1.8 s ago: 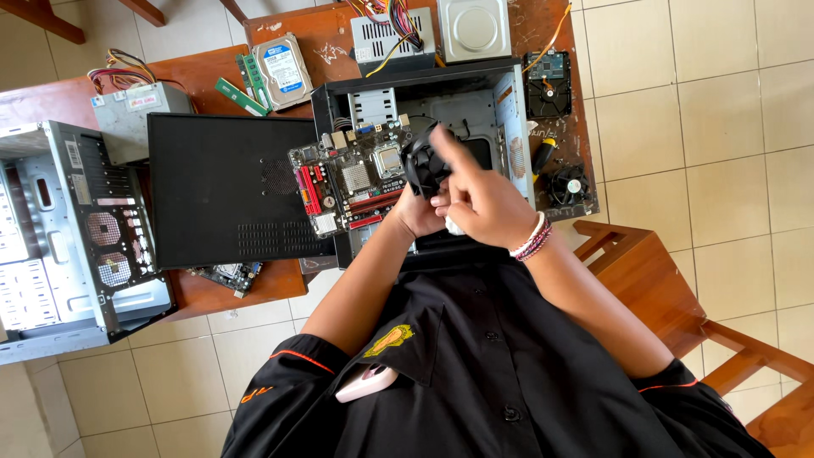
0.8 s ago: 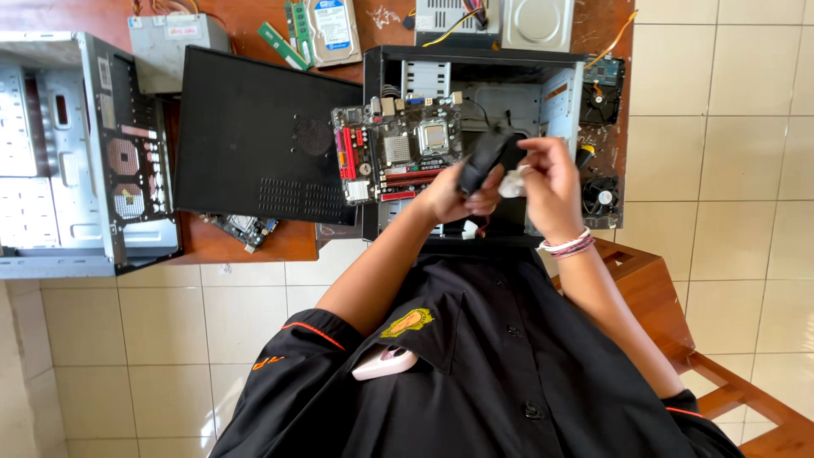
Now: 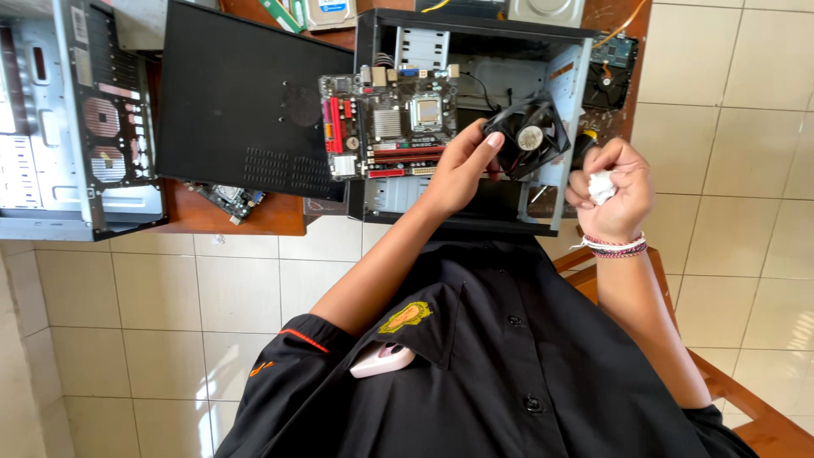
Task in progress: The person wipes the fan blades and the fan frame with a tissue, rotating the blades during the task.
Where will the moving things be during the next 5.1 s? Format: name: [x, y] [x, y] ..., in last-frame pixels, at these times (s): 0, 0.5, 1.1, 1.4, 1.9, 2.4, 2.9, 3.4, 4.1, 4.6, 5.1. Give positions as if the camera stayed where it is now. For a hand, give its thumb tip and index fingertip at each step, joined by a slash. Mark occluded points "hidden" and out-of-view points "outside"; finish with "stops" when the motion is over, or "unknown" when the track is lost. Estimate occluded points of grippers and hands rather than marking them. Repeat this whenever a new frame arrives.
black computer case fan: [528, 137] [569, 146] [610, 159] [587, 150] [560, 136] [563, 132] [575, 127] [582, 124] [584, 127] [584, 120] [607, 125]
crumpled white tissue: [600, 187] [617, 175] [670, 134] [647, 146] [584, 163] [595, 163] [605, 162] [616, 162] hidden hidden hidden
left hand: [498, 136]/[504, 148] [534, 164]/[552, 142] [573, 167]/[570, 149] [552, 166]/[548, 151] [530, 166]/[520, 156] [542, 160]/[528, 149] [552, 153]/[538, 141] [556, 154]/[541, 142] [565, 156]/[548, 145] [566, 151]/[550, 142] [590, 153]/[572, 143]
right hand: [609, 173]/[599, 167] [608, 139]/[598, 133] [643, 132]/[618, 119] [661, 138]/[636, 126] [587, 169]/[591, 170] [609, 155]/[590, 159] [613, 143]/[601, 154] [641, 153]/[616, 152] [613, 158]/[607, 163] [616, 140]/[610, 149] [654, 134]/[642, 156]

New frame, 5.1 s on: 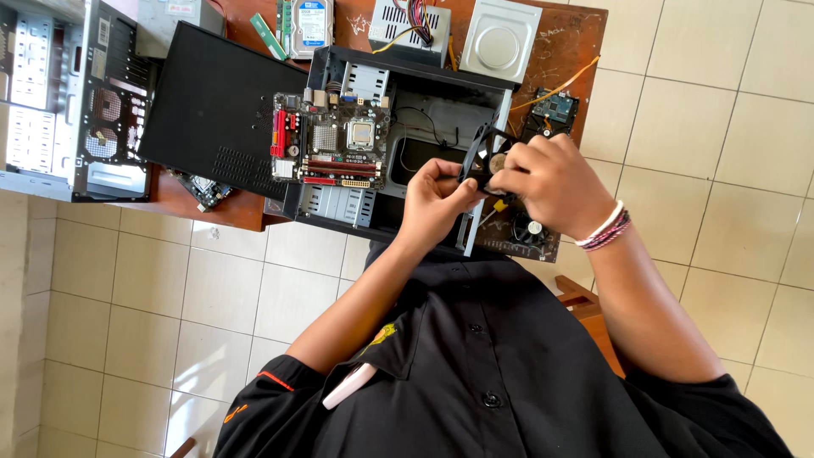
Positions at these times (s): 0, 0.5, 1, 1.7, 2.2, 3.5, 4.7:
black computer case fan: [492, 159] [483, 149] [481, 155] [481, 157] [469, 148] [472, 137] [479, 146]
crumpled white tissue: hidden [497, 199] [471, 175] [469, 174] [467, 173] [484, 151] [516, 153]
left hand: [474, 181]/[466, 172] [456, 172]/[454, 166] [457, 178]/[454, 172] [462, 181]/[456, 180] [454, 172]/[444, 167] [450, 167]/[442, 145] [464, 179]/[458, 155]
right hand: [511, 166]/[504, 185] [508, 194]/[497, 199] [480, 176]/[476, 183] [484, 173]/[477, 184] [484, 163]/[478, 176] [487, 150]/[487, 154] [527, 159]/[527, 156]

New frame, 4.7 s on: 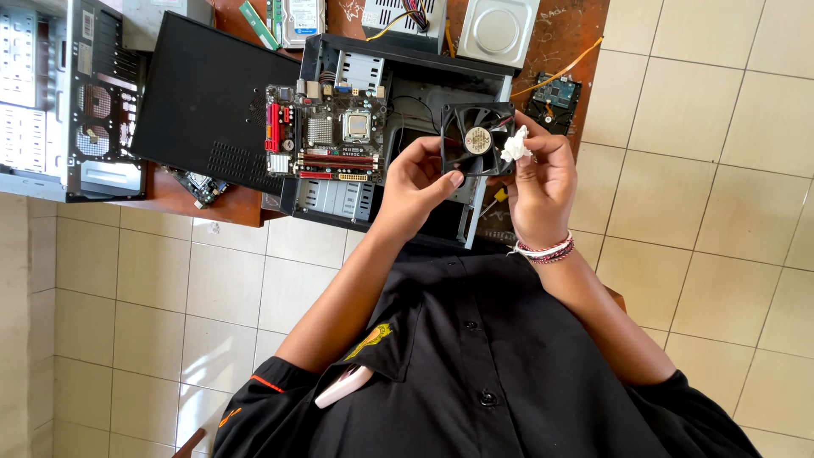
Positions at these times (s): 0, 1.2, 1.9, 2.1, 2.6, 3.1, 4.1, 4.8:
black computer case fan: [477, 139] [478, 130] [476, 136] [484, 137] [491, 140] [457, 134] [460, 153] [458, 147]
crumpled white tissue: [515, 145] [484, 152] [479, 161] [476, 169] [482, 175] [458, 165] [478, 170] [448, 162]
left hand: [462, 173]/[456, 148] [473, 166]/[464, 151] [471, 172]/[462, 151] [472, 175]/[462, 152] [473, 176]/[461, 158] [453, 173]/[433, 154] [449, 189]/[435, 173] [454, 184]/[439, 161]
right hand: [526, 151]/[527, 148] [496, 161]/[480, 158] [478, 163]/[480, 163] [479, 169]/[481, 167] [486, 165]/[489, 168] [459, 174]/[464, 168] [486, 179]/[482, 167] [453, 159]/[447, 155]

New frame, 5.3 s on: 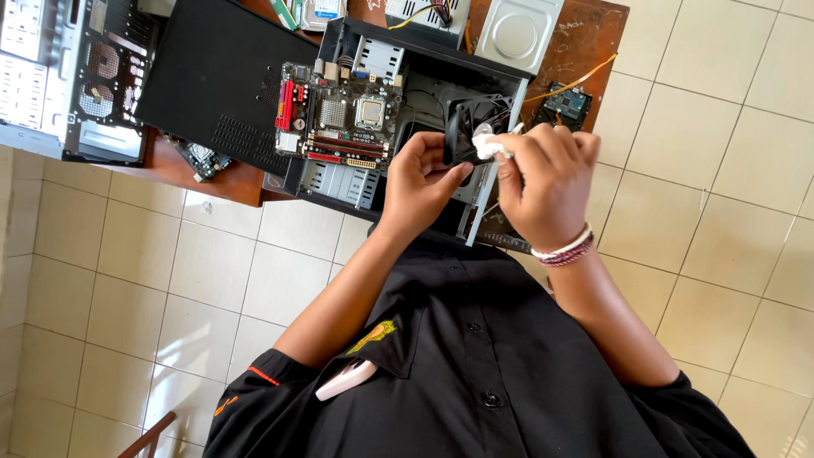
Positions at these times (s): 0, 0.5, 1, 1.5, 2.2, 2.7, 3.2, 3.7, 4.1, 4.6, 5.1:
black computer case fan: [477, 129] [475, 145] [499, 126] [517, 113] [468, 99] [451, 91] [461, 94] [426, 120] [435, 117] [451, 123] [446, 118]
crumpled white tissue: [491, 144] [479, 162] [493, 154] [513, 137] [498, 133] [469, 112] [439, 91] [415, 129] [420, 120] [484, 117] [483, 112]
left hand: [464, 163]/[452, 142] [471, 172]/[460, 148] [487, 169]/[470, 141] [505, 155]/[489, 127] [465, 137]/[451, 112] [440, 125]/[430, 100] [439, 130]/[432, 103] [411, 144]/[403, 116] [419, 146]/[412, 119] [426, 142]/[421, 120] [426, 145]/[420, 123]
right hand: [498, 148]/[493, 141] [491, 158]/[489, 160] [503, 154]/[495, 149] [509, 137]/[515, 134] [464, 105]/[467, 108] [435, 100]/[449, 110] [430, 97]/[438, 102] [421, 136]/[425, 143] [417, 121]/[423, 132] [495, 130]/[496, 134] [495, 123]/[492, 133]

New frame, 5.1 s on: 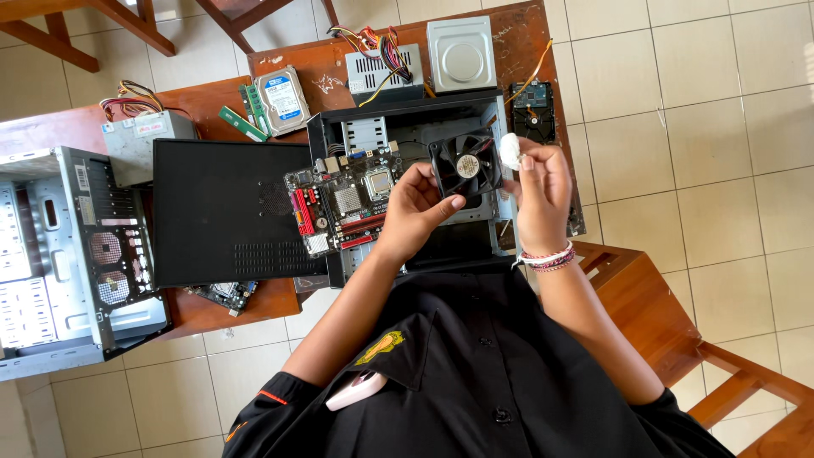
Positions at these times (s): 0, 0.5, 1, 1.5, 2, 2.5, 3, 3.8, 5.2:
crumpled white tissue: [510, 150] [512, 149] [510, 153] [457, 181] [456, 183] [461, 178] [454, 188] [495, 168] [457, 175]
left hand: [459, 196]/[443, 179] [479, 209]/[450, 173] [475, 206]/[451, 189] [465, 201]/[447, 185] [462, 198]/[445, 181] [457, 202]/[443, 183] [457, 197]/[440, 180] [456, 195]/[437, 180] [462, 193]/[443, 162]
right hand: [528, 155]/[525, 164] [525, 160]/[518, 163] [523, 162]/[517, 169] [459, 190]/[453, 186] [465, 181]/[462, 189] [466, 183]/[467, 191] [458, 183]/[463, 189] [508, 170]/[499, 173] [462, 177]/[458, 181]

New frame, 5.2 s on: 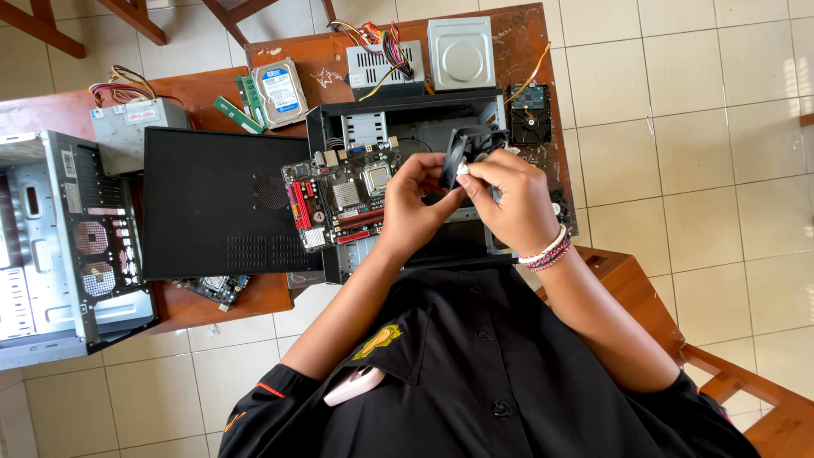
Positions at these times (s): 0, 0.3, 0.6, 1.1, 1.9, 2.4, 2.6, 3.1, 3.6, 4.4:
black computer case fan: [471, 155] [477, 159] [467, 156] [476, 170] [472, 190] [475, 186] [486, 188] [508, 157] [494, 157] [476, 138]
crumpled white tissue: [463, 169] [474, 177] [476, 184] [478, 193] [488, 214] [504, 194] [511, 185] [532, 159] [496, 182] [577, 149]
left hand: [465, 189]/[447, 158] [471, 193]/[453, 161] [465, 187]/[446, 162] [472, 201]/[453, 171] [467, 221]/[451, 191] [476, 214]/[458, 185] [481, 214]/[467, 186] [496, 182]/[476, 156] [488, 188]/[469, 162] [463, 160]/[452, 144]
right hand: [468, 172]/[463, 175] [470, 172]/[471, 171] [472, 180]/[457, 173] [478, 184]/[474, 187] [469, 202]/[469, 206] [475, 197]/[474, 195] [485, 200]/[485, 201] [551, 155]/[543, 154] [499, 172]/[503, 178] [584, 141]/[591, 136]

